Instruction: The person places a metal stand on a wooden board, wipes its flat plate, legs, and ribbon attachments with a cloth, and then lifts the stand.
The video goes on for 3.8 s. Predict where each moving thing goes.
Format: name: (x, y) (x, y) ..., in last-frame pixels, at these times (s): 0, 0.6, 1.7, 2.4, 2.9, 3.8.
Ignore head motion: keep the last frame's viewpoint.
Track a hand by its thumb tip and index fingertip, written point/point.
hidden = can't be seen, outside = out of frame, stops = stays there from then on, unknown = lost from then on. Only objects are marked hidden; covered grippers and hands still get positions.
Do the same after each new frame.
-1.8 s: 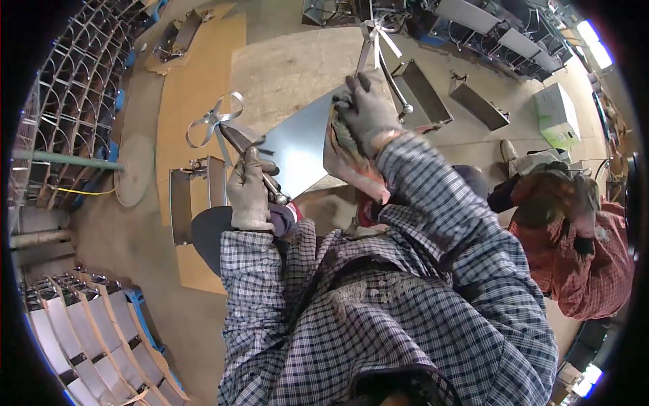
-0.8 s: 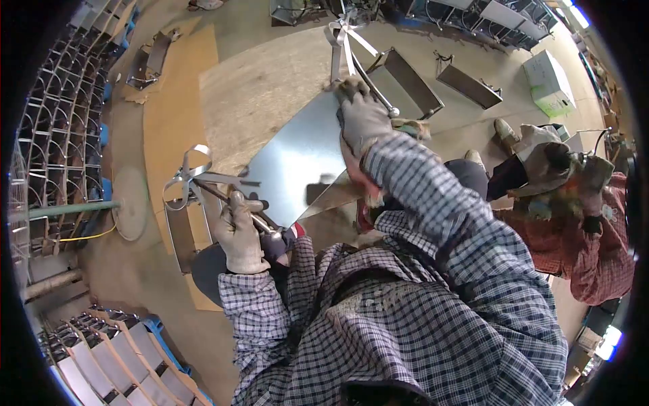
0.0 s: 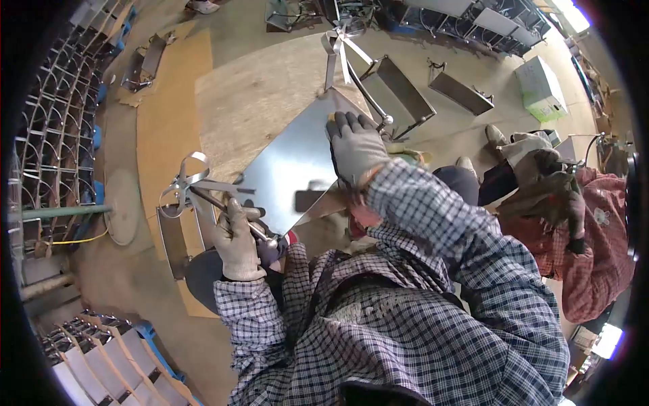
metal stand with ribbon bows: (299, 160) (294, 168) (309, 161) (301, 165) (295, 165) (290, 178)
small yellow scouring pad: (332, 118) hidden (325, 169) hidden hidden (307, 133)
left hand: (233, 202)/(253, 213) (232, 201)/(253, 210) (233, 203)/(251, 212) (231, 200)/(251, 212) (229, 201)/(251, 213) (214, 216)/(231, 224)
right hand: (340, 140)/(336, 120) (316, 118)/(314, 107) (341, 187)/(341, 174) (352, 158)/(354, 151) (340, 145)/(344, 136) (324, 152)/(310, 140)

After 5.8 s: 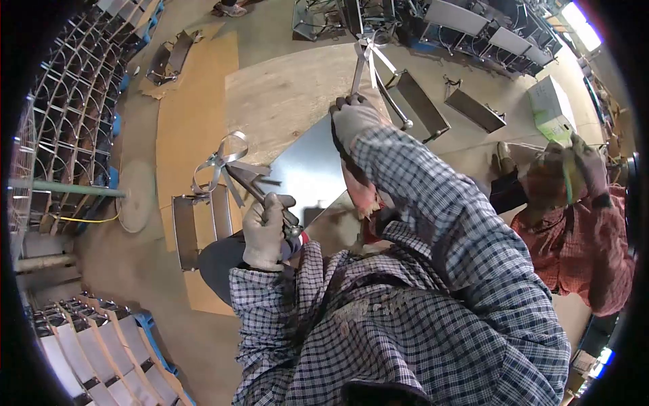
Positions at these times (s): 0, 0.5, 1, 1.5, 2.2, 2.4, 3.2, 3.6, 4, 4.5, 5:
metal stand with ribbon bows: (319, 162) (320, 161) (322, 159) (321, 165) (315, 161) (308, 163) (335, 149) (320, 163) stops
small yellow scouring pad: hidden hidden hidden hidden (296, 144) (288, 142) hidden hidden (312, 153) stops
left hand: (274, 196)/(289, 203) (271, 193)/(288, 197) (272, 193)/(289, 200) (274, 195)/(290, 203) (282, 214)/(290, 222) (281, 213)/(287, 218) (278, 213)/(289, 222) (279, 214)/(294, 221) (224, 206)/(223, 202) (224, 161)/(226, 161) (223, 160)/(226, 167)
right hand: (370, 109)/(363, 98) (344, 142)/(339, 128) (357, 124)/(358, 114) (358, 131)/(360, 122) (311, 168)/(301, 150) (306, 179)/(302, 171) (300, 192)/(288, 185) (352, 126)/(349, 110) (329, 177)/(313, 158) stops

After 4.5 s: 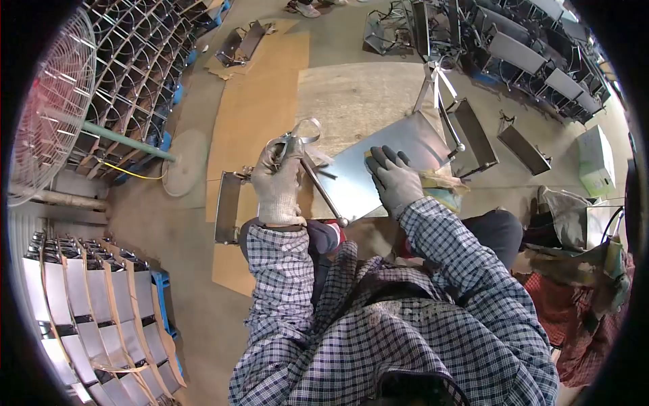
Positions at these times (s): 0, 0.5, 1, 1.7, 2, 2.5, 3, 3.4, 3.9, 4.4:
metal stand with ribbon bows: (377, 164) (375, 165) (382, 163) (384, 178) (378, 171) (384, 159) (373, 166) (368, 171) (241, 179) (203, 292)
pink and green cloth: (441, 188) (441, 188) (441, 188) (374, 123) (378, 160) (384, 163) (366, 184) (431, 174) (448, 199) (437, 193)
left hand: (296, 142)/(296, 143) (294, 141)/(295, 148) (294, 140)/(295, 141) (310, 196)/(302, 180) (348, 199)/(338, 186) (343, 201)/(340, 208) (340, 200)/(338, 204) (338, 197)/(342, 198) (202, 235)/(215, 226) (200, 322)/(208, 319)
right hand: (380, 179)/(371, 159) (380, 179)/(370, 159) (381, 178)/(370, 160) (441, 72)/(432, 54) (415, 120)/(408, 108) (371, 171)/(363, 159) (361, 189)/(349, 176) (433, 175)/(427, 161) (446, 197)/(438, 189) (434, 194)/(428, 185)

